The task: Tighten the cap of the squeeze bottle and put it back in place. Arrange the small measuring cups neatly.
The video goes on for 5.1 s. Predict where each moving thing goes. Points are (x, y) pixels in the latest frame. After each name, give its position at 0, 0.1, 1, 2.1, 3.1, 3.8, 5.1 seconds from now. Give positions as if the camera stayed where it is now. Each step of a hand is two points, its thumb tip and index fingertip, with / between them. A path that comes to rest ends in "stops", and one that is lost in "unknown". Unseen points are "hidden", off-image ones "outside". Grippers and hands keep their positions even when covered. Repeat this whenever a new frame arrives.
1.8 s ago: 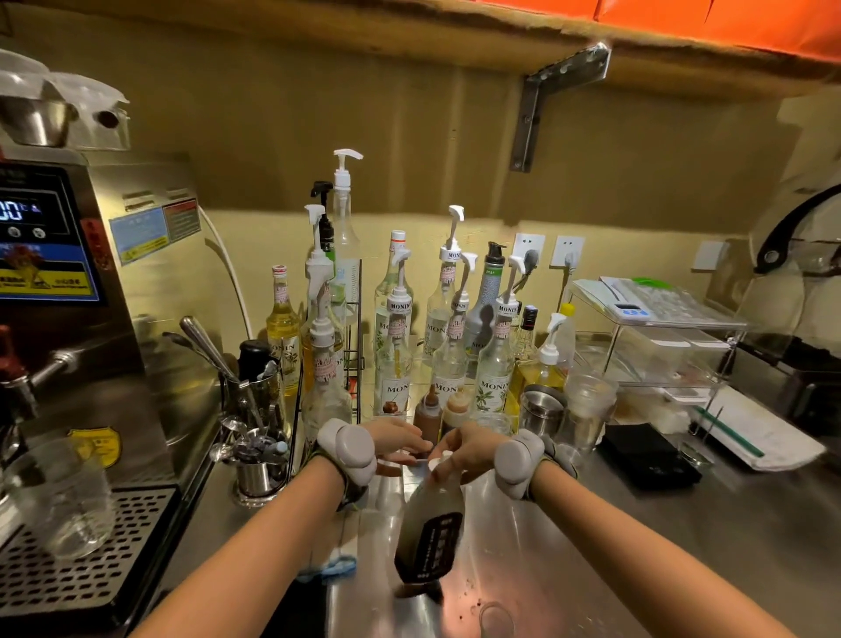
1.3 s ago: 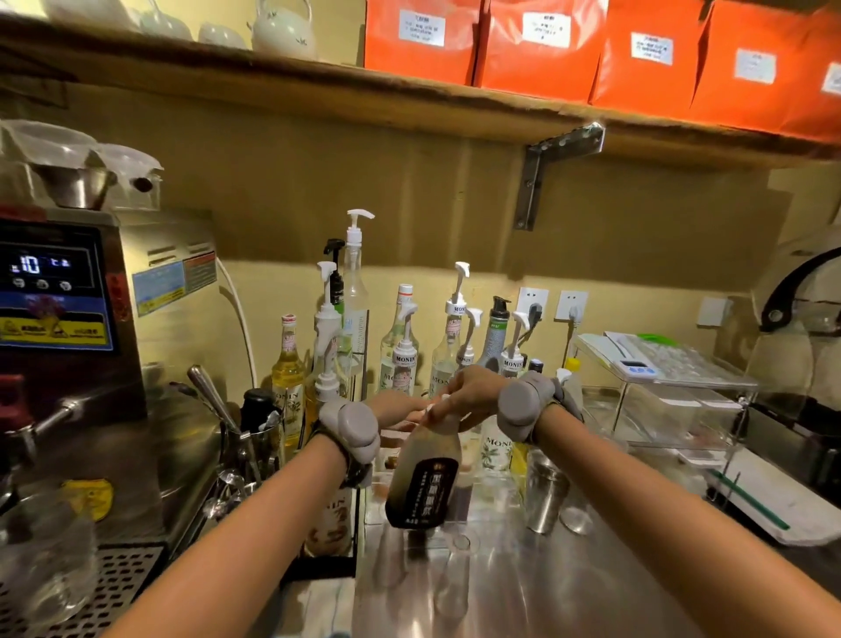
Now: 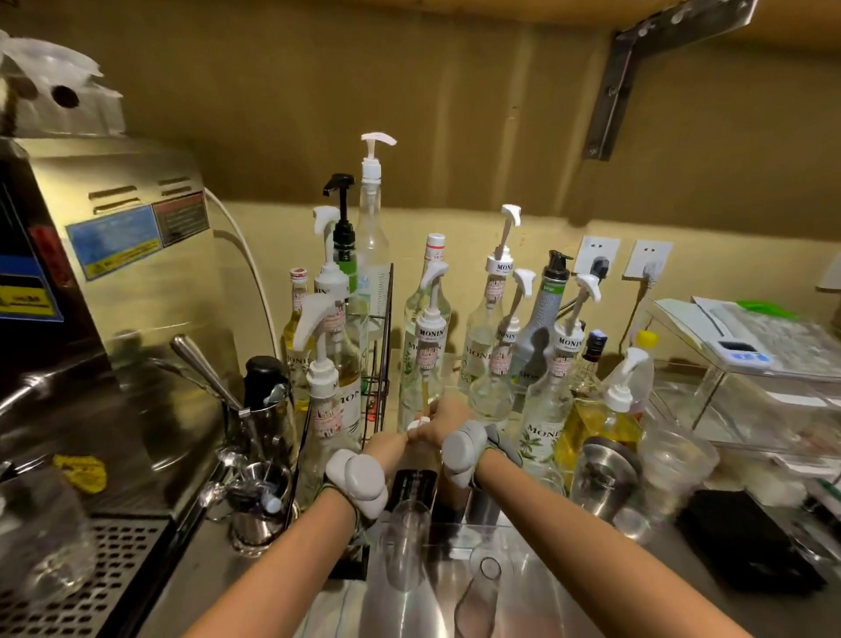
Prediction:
tall clear measuring cup: (407, 543) (407, 543) (407, 543) (408, 532) (398, 526) stops
tall clear measuring cup: (478, 599) (478, 599) (478, 599) (463, 588) (432, 538) (433, 538) (434, 529)
left hand: (404, 437)/(400, 447) (406, 440)/(402, 447) (415, 428)/(420, 438) (417, 526)/(420, 565) (397, 531)/(405, 542) (410, 557)/(412, 573) outside
right hand: (407, 430)/(431, 430) (401, 432)/(427, 428) (427, 425)/(426, 420) (469, 556)/(475, 551) (438, 501)/(443, 507) (455, 512)/(474, 509) outside

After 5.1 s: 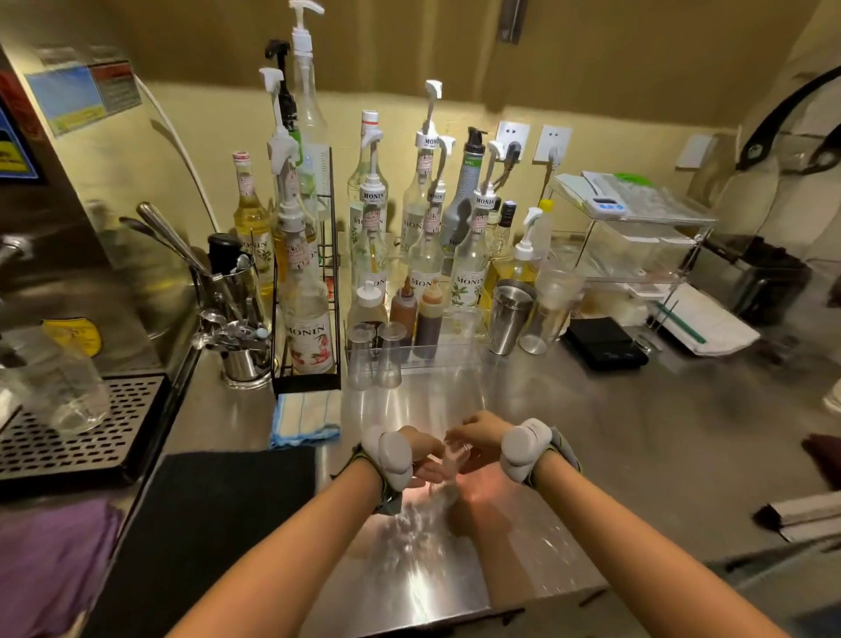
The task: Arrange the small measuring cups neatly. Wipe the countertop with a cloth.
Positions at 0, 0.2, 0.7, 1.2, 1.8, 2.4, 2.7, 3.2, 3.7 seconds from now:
small clear measuring cup: (451, 464) (440, 450) (436, 375) (427, 365) (415, 359) stops
white cloth with blue trim: (306, 418) (306, 418) (306, 418) (306, 418) (306, 418) (306, 418) (321, 417) (305, 421) (355, 448)
left hand: (443, 452)/(445, 459) (437, 422)/(443, 429) (433, 370)/(435, 372) (422, 369)/(425, 368) (413, 372)/(418, 363) (382, 374)/(384, 378) (321, 392)/(329, 388) (293, 426)/(293, 416) (353, 448)/(347, 444)
right hand: (450, 440)/(451, 447) (447, 417)/(449, 422) (440, 353)/(440, 358) (436, 348)/(436, 357) (422, 346)/(418, 356) (423, 376)/(419, 383) (370, 402)/(367, 407) (322, 432)/(310, 418) (362, 445)/(357, 444)

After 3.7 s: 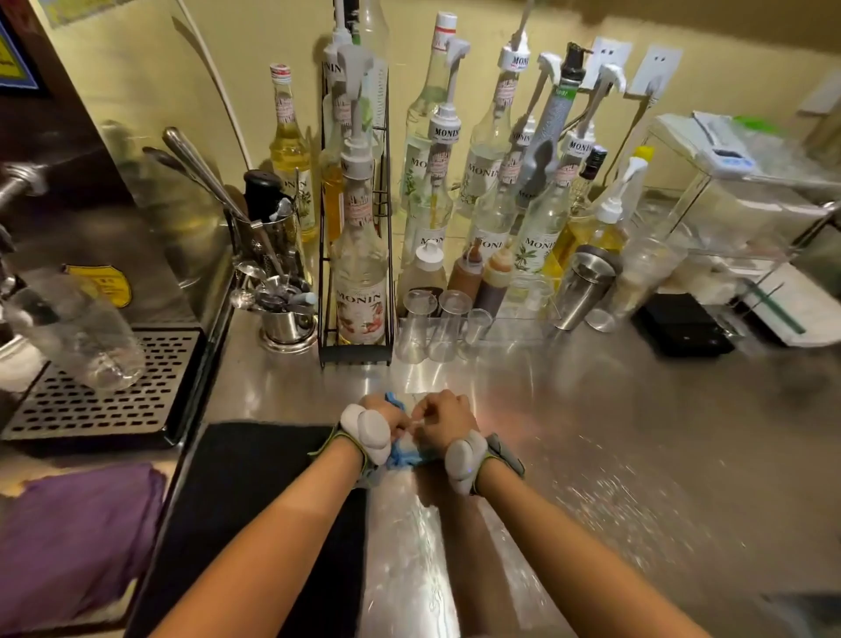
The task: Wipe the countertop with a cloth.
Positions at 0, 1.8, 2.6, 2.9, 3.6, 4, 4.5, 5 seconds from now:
white cloth with blue trim: (410, 429) (480, 456) (470, 432) (511, 424) (487, 433) (552, 409) (570, 418) (594, 428)
left hand: (406, 428)/(403, 426) (416, 443)/(419, 439) (462, 422)/(443, 385) (460, 412)/(406, 378) (465, 411)/(412, 374) (470, 416)/(410, 374) (479, 419)/(420, 384) (479, 423)/(419, 385)
right hand: (416, 426)/(411, 424) (550, 416)/(555, 436) (460, 423)/(472, 386) (478, 422)/(506, 380) (451, 439)/(477, 383) (513, 412)/(550, 372) (538, 428)/(564, 381) (565, 442)/(583, 383)

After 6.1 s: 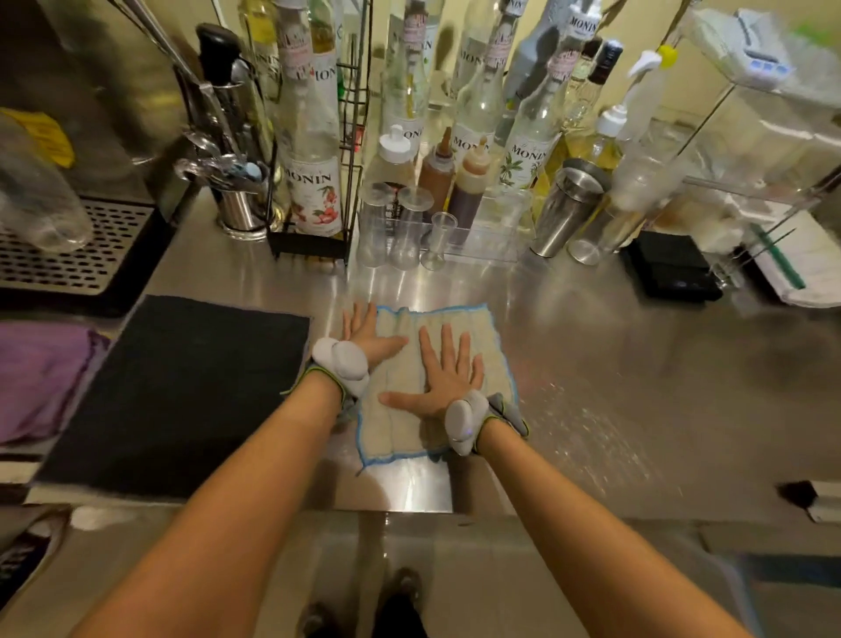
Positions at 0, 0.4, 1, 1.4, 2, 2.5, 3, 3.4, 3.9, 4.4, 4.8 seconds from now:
white cloth with blue trim: (434, 381) (405, 408) (416, 354) (462, 347) (562, 343) (567, 381) (473, 414) (402, 400) (427, 356) (531, 329) (546, 316)
left hand: (406, 336)/(370, 300) (405, 376)/(394, 334) (421, 323)/(407, 291) (465, 318)/(448, 286) (570, 316)/(549, 287) (574, 358)/(554, 320) (476, 387)/(459, 344) (407, 372)/(391, 331) (430, 328)/(411, 293) (541, 309)/(518, 276) (557, 296)/(535, 266)
right hand: (384, 394)/(426, 325) (361, 420)/(403, 346) (386, 363)/(419, 303) (434, 357)/(459, 296) (535, 352)/(556, 300) (533, 389)/(563, 332) (435, 429)/(470, 354) (364, 416)/(402, 342) (398, 364)/(423, 302) (505, 338)/(529, 283) (524, 326)/(545, 271)

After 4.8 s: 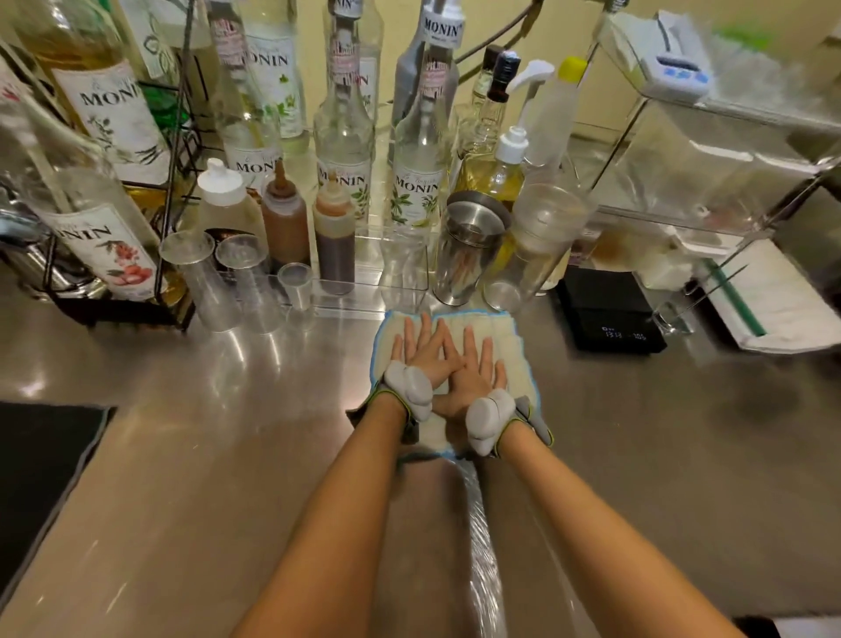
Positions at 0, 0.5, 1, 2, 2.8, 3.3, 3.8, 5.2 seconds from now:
white cloth with blue trim: (448, 381) (441, 439) (340, 511) (325, 427) (333, 432) (348, 384) (318, 221) (383, 98)
left hand: (459, 356)/(439, 318) (447, 414)/(432, 364) (341, 491)/(336, 416) (329, 408)/(306, 350) (269, 348)/(262, 368) (305, 279)/(294, 307) (319, 75)/(312, 124) (325, 161)/(278, 142)
right hand: (418, 397)/(446, 326) (395, 458)/(439, 374) (317, 532)/(362, 437) (310, 434)/(358, 375) (412, 365)/(408, 357) (397, 316)/(395, 295) (379, 131)/(373, 138) outside

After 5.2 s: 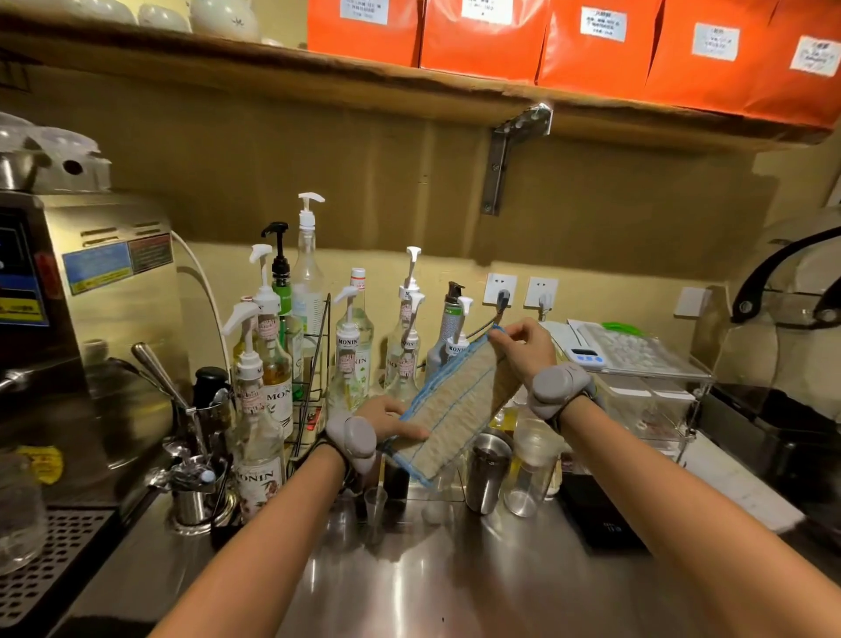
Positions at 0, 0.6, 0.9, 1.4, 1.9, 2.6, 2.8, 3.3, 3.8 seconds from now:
white cloth with blue trim: (453, 405) (445, 405) (436, 412) (425, 420) (429, 418) (430, 417) (428, 423) (416, 456) (390, 462)
left hand: (426, 431)/(411, 427) (407, 380)/(405, 384) (389, 382)/(390, 384) (420, 382)/(424, 385) (416, 402)/(417, 392) (439, 424)/(425, 411) (427, 443)/(411, 419) (427, 405)/(419, 446) (380, 429)/(380, 444)
right hand: (490, 329)/(504, 335) (515, 369)/(526, 378) (486, 387)/(498, 374) (430, 385)/(444, 373) (444, 371)/(447, 364) (446, 405)/(446, 397) (438, 442)/(432, 405) (428, 443)/(412, 449) (382, 464)/(395, 466)

